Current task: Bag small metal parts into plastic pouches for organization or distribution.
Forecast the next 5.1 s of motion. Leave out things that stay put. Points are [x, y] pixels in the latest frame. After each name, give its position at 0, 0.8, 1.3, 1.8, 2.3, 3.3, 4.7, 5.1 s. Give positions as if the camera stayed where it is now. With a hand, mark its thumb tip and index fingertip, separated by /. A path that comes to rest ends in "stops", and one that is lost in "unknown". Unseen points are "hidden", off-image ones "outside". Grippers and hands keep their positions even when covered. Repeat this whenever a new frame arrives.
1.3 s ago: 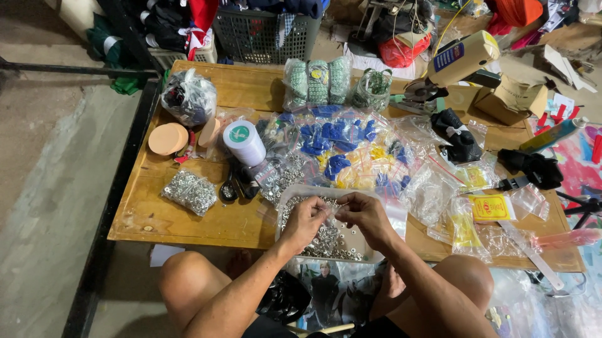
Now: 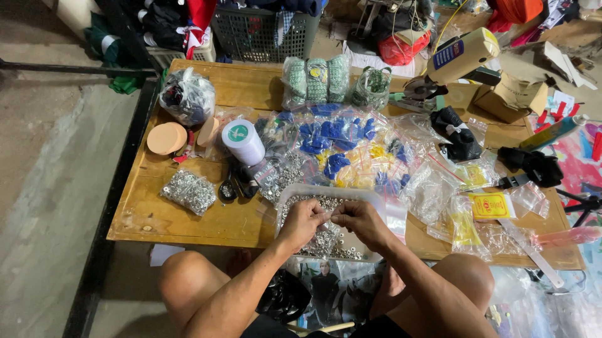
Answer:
small clear plastic pouch: [330, 220] [316, 191] hidden hidden hidden hidden hidden hidden
small clear plastic pouch: hidden hidden hidden [393, 229] [363, 211] [332, 203] [336, 215] [335, 212]
left hand: [329, 213]/[325, 217] [298, 188]/[292, 182] [312, 191]/[316, 191] [319, 200]/[324, 202] [352, 216]/[347, 215] [336, 206]/[329, 208] [345, 221]/[330, 217] [335, 213]/[334, 213]
right hand: [332, 219]/[335, 219] [327, 189]/[330, 189] [360, 171]/[362, 169] [388, 226]/[389, 224] [377, 191]/[377, 197] [333, 214]/[334, 218] [338, 217]/[339, 211] [341, 214]/[341, 212]

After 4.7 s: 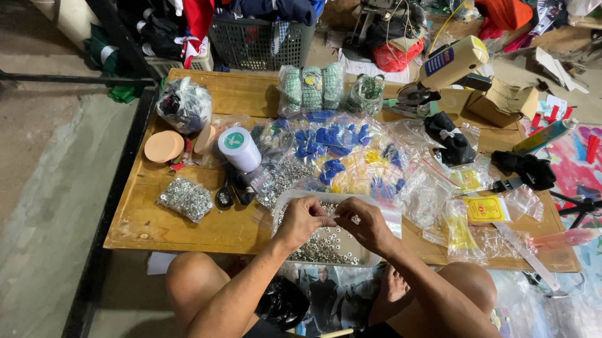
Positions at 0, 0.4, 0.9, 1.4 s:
left hand: [341, 225]/[327, 220] [332, 217]/[331, 216] [342, 230]/[335, 208] [340, 228]/[328, 206]
right hand: [335, 220]/[336, 215] [338, 218]/[337, 215] [336, 217]/[331, 217] [340, 208]/[339, 211]

